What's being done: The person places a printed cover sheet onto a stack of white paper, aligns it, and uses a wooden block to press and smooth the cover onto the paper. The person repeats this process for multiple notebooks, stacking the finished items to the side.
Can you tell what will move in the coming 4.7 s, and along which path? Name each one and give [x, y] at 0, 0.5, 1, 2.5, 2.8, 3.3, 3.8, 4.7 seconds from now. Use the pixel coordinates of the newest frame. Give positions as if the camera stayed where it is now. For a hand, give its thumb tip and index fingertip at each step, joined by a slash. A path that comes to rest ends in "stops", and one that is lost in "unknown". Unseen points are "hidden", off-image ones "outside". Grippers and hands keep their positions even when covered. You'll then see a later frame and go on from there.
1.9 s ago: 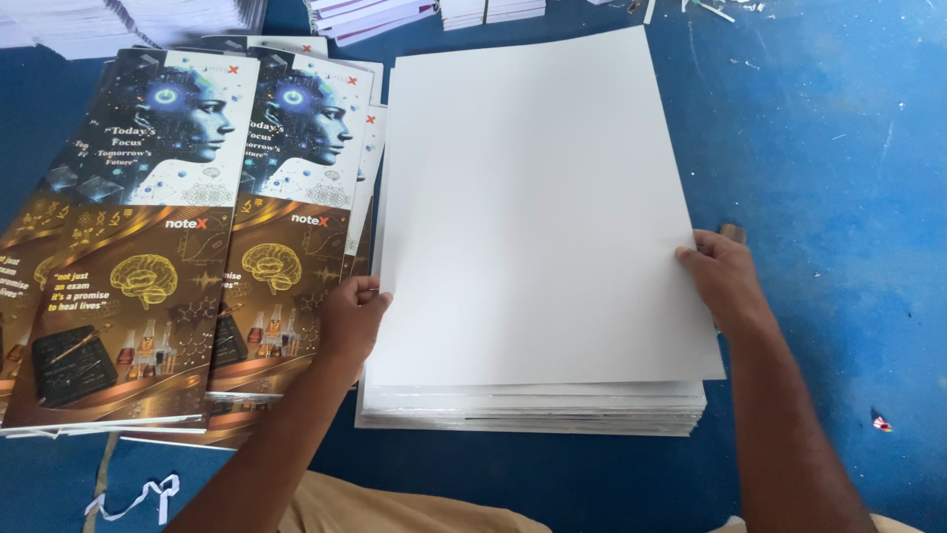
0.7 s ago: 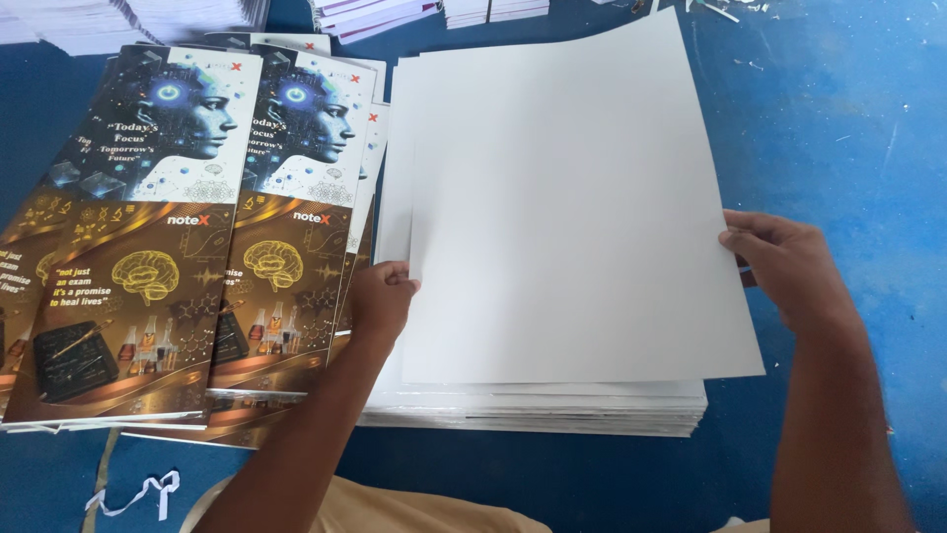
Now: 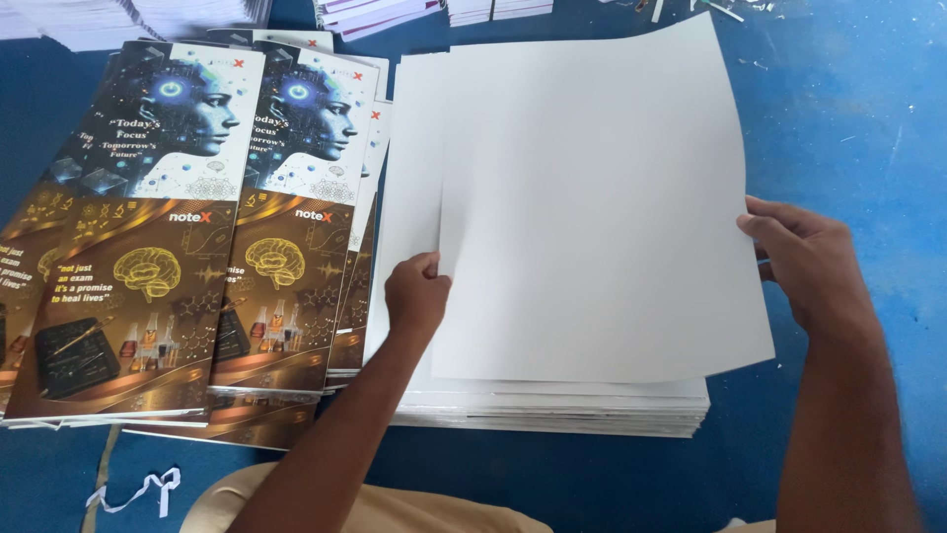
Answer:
printed notebook cover with white pages: [595, 213] [608, 210] [609, 210] [567, 213] [563, 214] [563, 208] [550, 194] [540, 200]
left hand: [447, 279]/[435, 255] [464, 281]/[454, 255] [465, 284]/[457, 253] [466, 280]/[464, 256] [464, 280]/[460, 250] [461, 281]/[457, 250] [465, 281]/[456, 252] [493, 279]/[455, 251]
right hand: [748, 220]/[752, 205] [751, 209]/[755, 189] [743, 205]/[756, 185] [638, 215]/[671, 173] [605, 224]/[643, 173] [542, 247]/[593, 173] [513, 247]/[566, 165] [538, 209]/[555, 172]

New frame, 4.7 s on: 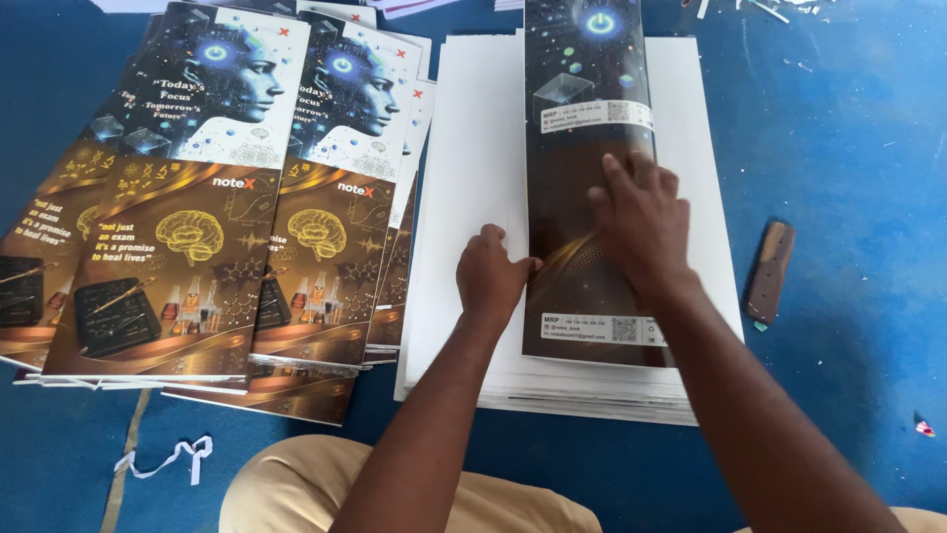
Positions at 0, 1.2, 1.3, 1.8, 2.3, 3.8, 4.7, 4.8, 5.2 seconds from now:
left hand: [540, 263]/[501, 235] [529, 263]/[497, 233] [528, 263]/[497, 232] [526, 264]/[501, 233] [525, 264]/[504, 232] [520, 265]/[509, 234] [524, 268]/[521, 217] [532, 265]/[527, 217] [550, 266]/[541, 236]
right hand: [593, 193]/[611, 158] [597, 198]/[629, 149] [597, 199]/[628, 150] [594, 201]/[624, 152] [595, 206]/[625, 156] [593, 209]/[623, 163] stops

